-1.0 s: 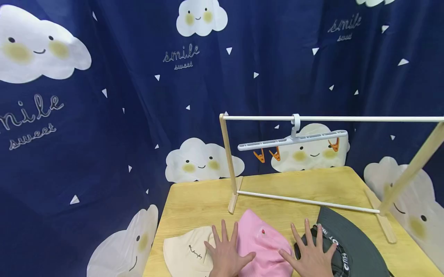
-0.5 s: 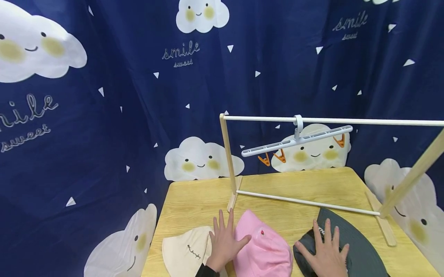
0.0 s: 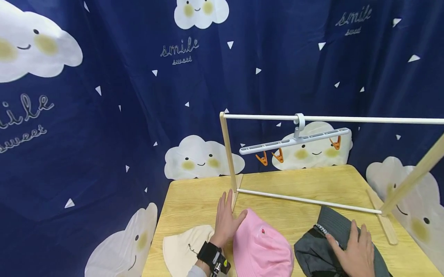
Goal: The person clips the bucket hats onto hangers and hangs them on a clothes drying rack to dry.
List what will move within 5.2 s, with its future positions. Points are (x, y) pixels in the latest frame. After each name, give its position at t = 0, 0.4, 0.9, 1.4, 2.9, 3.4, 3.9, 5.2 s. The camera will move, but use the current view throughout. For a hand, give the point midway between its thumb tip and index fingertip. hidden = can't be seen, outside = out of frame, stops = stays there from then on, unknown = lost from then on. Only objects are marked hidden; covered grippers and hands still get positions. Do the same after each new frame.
wooden drying rack with white rails: (326, 119) (326, 119) (326, 119) (326, 119) (322, 119) (321, 120) (316, 119) (295, 117)
pale blue hanger with orange clips: (296, 141) (296, 141) (296, 141) (296, 141) (296, 141) (296, 141) (291, 140) (272, 139)
left hand: (240, 200) (238, 189) (235, 176) (232, 162) (236, 151) (235, 153) (231, 154) (217, 156)
right hand: (344, 227) (366, 222) (392, 230) (409, 212) (409, 175) (410, 175) (402, 175) (373, 162)

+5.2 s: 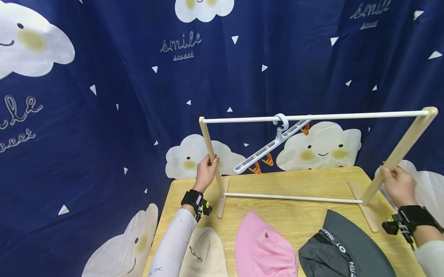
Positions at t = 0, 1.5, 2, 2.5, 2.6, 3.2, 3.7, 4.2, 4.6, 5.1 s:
wooden drying rack with white rails: (302, 118) (284, 115) (281, 116) (276, 115) stops
pale blue hanger with orange clips: (278, 141) (262, 139) (258, 140) (255, 138) (254, 138) stops
left hand: (220, 157) (206, 159) (205, 160) (202, 160) (201, 161) (199, 161) (199, 160) (196, 163) (189, 177) (183, 203)
right hand: (385, 166) (360, 160) (357, 157) (352, 156) (350, 155) (348, 154) (349, 155) (343, 156) (322, 162) (272, 167)

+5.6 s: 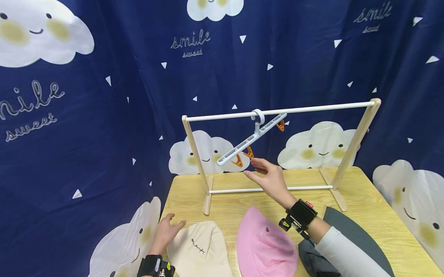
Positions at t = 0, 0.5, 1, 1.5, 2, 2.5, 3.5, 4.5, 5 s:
cream bucket hat: (200, 249) (200, 249) (200, 249) (200, 249) (200, 249) (200, 249) (200, 248) (199, 240) (199, 235)
left hand: (181, 218) (177, 231) (174, 239) (175, 245) (176, 246) (175, 246) (176, 242) (179, 220) (182, 211)
right hand: (250, 167) (240, 163) (235, 160) (232, 159) (231, 156) (231, 157) (234, 157) stops

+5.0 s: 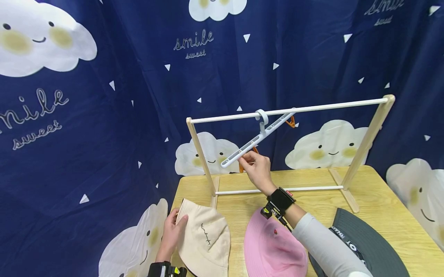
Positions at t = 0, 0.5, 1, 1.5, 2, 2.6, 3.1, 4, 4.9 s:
cream bucket hat: (205, 237) (206, 234) (212, 225) (219, 218) (229, 209) (235, 205) (239, 204) (241, 201) (241, 199)
left hand: (188, 213) (191, 208) (198, 199) (207, 192) (219, 184) (227, 176) (230, 173) stops

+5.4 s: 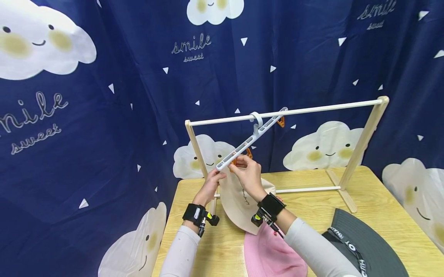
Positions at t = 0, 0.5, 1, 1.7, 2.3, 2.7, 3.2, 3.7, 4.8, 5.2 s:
cream bucket hat: (242, 200) (246, 206) (267, 211) stops
left hand: (229, 171) (227, 171) (223, 174) (241, 170) (253, 157) (255, 149) (251, 145) (247, 141) (252, 146) (251, 148)
right hand: (233, 162) (233, 163) (244, 165) (277, 183) (281, 204) (282, 213) (275, 220) stops

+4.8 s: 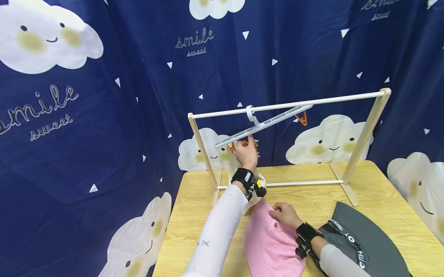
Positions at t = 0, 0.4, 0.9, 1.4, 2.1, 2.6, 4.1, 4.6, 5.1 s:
pink bucket hat: (273, 239) (274, 239) (276, 238) (277, 235) (280, 229) (281, 220) (283, 196) (282, 194) (279, 194)
right hand: (273, 212) (275, 211) (278, 209) (279, 204) (279, 194) (278, 185) (272, 164) (267, 159) (265, 154)

